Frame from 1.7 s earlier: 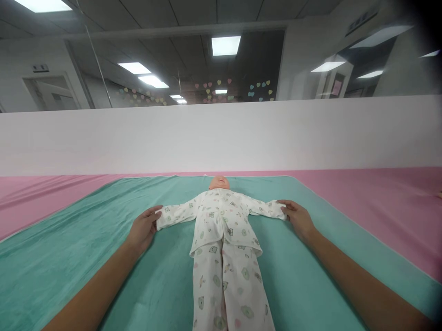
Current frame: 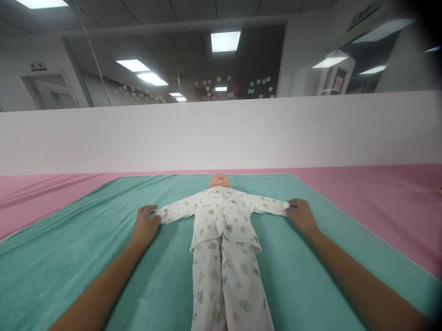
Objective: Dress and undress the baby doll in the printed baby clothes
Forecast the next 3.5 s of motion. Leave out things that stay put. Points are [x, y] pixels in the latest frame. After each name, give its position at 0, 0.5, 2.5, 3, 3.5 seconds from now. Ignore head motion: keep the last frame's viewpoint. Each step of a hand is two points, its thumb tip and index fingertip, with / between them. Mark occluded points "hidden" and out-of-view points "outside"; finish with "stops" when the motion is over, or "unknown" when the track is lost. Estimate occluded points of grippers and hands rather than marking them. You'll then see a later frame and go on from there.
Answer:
white printed baby pants: [227, 284] [227, 284] [229, 283] [227, 274] [227, 274]
left hand: [159, 214]/[158, 206] [174, 217]/[172, 206] unknown
right hand: [288, 208]/[288, 202] [265, 212]/[268, 198] outside outside/[256, 300] outside/[258, 313]

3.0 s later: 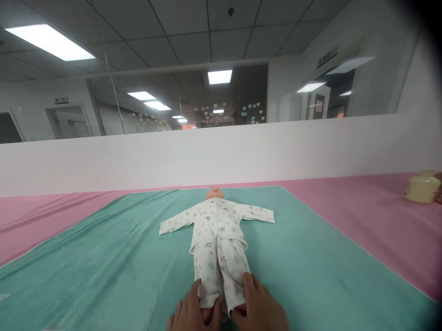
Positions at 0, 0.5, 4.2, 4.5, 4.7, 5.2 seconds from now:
right hand: [246, 306]/[240, 281] [244, 304]/[241, 290] outside/[219, 325] [242, 272]/[235, 268] [243, 246]/[240, 240] [247, 236]/[256, 248]

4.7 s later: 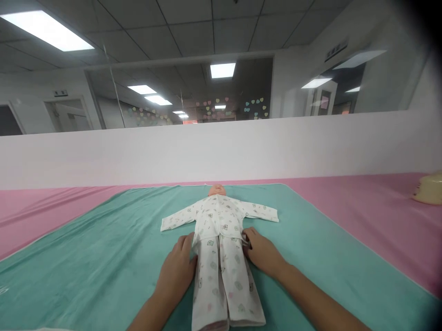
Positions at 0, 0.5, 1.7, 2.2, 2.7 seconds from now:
baby doll: [218, 215] [218, 215] [218, 215] [217, 215] [220, 201]
white printed baby shirt: [219, 217] [219, 216] [217, 212] [215, 212] [219, 197]
left hand: [194, 253]/[197, 237] [189, 255]/[198, 254] unknown
right hand: [247, 245]/[244, 239] [252, 235]/[261, 248] [257, 229]/[257, 242] [236, 210]/[230, 212] [232, 193]/[237, 197]

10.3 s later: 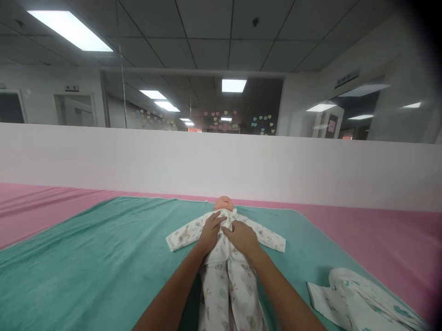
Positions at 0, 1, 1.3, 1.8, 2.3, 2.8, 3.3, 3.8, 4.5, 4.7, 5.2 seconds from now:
white printed baby shirt: [226, 237] [228, 234] [227, 230] [226, 229] [227, 225] [227, 229] [226, 226] [228, 225] [202, 242] [200, 243] [203, 246]
left hand: [219, 223]/[226, 219] [222, 262]/[222, 250] [182, 240]/[183, 240] [193, 247]/[198, 238] [203, 254]/[208, 247] [204, 255]/[207, 248] [205, 249]/[207, 242] [207, 225]/[203, 226] [195, 221]/[196, 226] stops
right hand: [227, 226]/[233, 232] [246, 249]/[248, 258] [280, 259]/[286, 266] [269, 249]/[276, 260] [261, 250]/[264, 261] [256, 250]/[253, 255] [268, 248]/[263, 247] [221, 229]/[218, 222] [206, 225]/[201, 221] [201, 230]/[199, 228] [203, 231]/[197, 226]

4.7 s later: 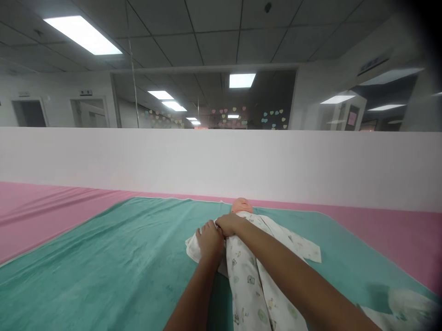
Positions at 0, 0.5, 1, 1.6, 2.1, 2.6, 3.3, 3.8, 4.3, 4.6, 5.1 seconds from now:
baby doll: [242, 239] [247, 242] [254, 239] [249, 247] [252, 240] [254, 241] [246, 239] [246, 238] [244, 238] [243, 237] [240, 235]
white printed baby shirt: [221, 248] [225, 252] [228, 257] [225, 260] [282, 243] [289, 252] [294, 251] [295, 256] [297, 258] [297, 257] [291, 259]
left hand: [217, 227]/[215, 227] [216, 227]/[214, 229] [204, 242]/[203, 245] [191, 239]/[196, 234] [201, 237]/[204, 234] [284, 235]/[280, 234] [278, 243]/[277, 232] [290, 237]/[287, 238] [289, 245]/[291, 241] [285, 245]/[289, 239] [271, 228]/[278, 226]
right hand: [223, 235]/[220, 233] [227, 237]/[218, 231] [237, 229]/[233, 222] [224, 241]/[220, 225] [296, 248]/[290, 238] [317, 247]/[320, 250] [340, 239]/[341, 243] [304, 247]/[310, 242] [310, 247]/[308, 248] [310, 247]/[311, 250] [316, 243]/[320, 251]

